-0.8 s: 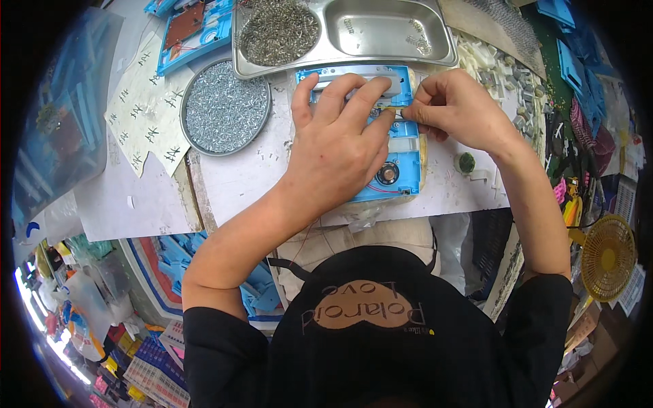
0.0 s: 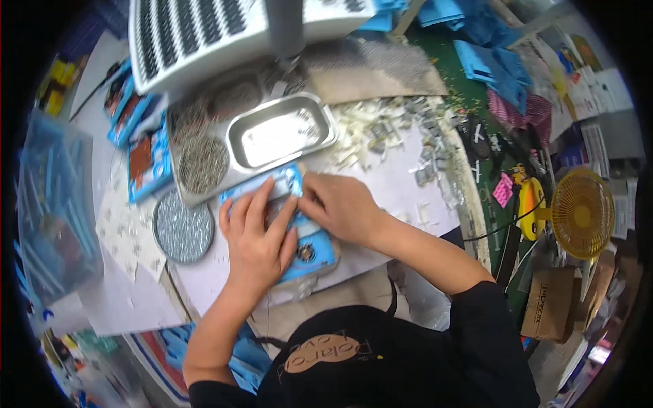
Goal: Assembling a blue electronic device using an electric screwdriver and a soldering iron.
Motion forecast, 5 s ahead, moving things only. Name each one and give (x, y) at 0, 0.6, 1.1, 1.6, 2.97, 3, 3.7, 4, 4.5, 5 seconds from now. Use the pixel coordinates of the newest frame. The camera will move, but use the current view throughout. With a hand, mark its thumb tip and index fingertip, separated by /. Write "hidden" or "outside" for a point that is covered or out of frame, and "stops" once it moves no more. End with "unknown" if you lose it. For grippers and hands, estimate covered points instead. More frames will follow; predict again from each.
blue plastic back cover: (488, 66) (477, 59) (449, 116) (261, 212) (278, 228) (278, 226) (276, 229) (276, 227) (280, 224) (276, 236)
left hand: (289, 232)/(289, 201) (297, 239)/(299, 205) (286, 231)/(280, 206) (249, 244)/(210, 202) (262, 250)/(225, 215) (264, 249)/(228, 213) (258, 254)/(227, 227) (253, 250)/(226, 221) (236, 260)/(227, 237) (192, 242)/(191, 242)
right hand: (301, 201)/(312, 195) (484, 59)/(485, 60) (499, 110)/(471, 88) (322, 232)/(319, 180) (332, 253)/(302, 200) (331, 253)/(303, 199) (320, 251)/(302, 198) (321, 250)/(303, 199) (327, 238)/(305, 198) (237, 222)/(229, 213)

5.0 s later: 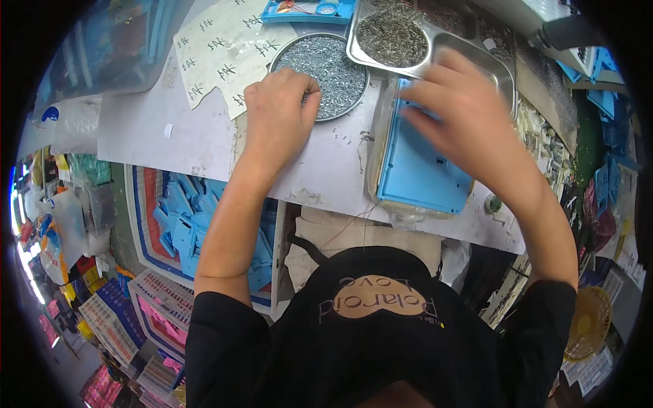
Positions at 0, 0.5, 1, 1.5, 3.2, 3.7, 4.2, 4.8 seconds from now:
left hand: (316, 97)/(314, 97) (384, 111)/(376, 108) (402, 97)/(385, 93) (465, 171)/(453, 168) (452, 154)/(454, 153) (325, 52)/(323, 44) (310, 81)/(303, 78) (298, 82)/(291, 80)
right hand: (414, 115)/(414, 101) (369, 60)/(372, 55) (490, 112)/(493, 106) (480, 173)/(491, 164) (488, 108)/(489, 103) (514, 116)/(515, 105) (340, 71)/(342, 70) (321, 70)/(324, 67)

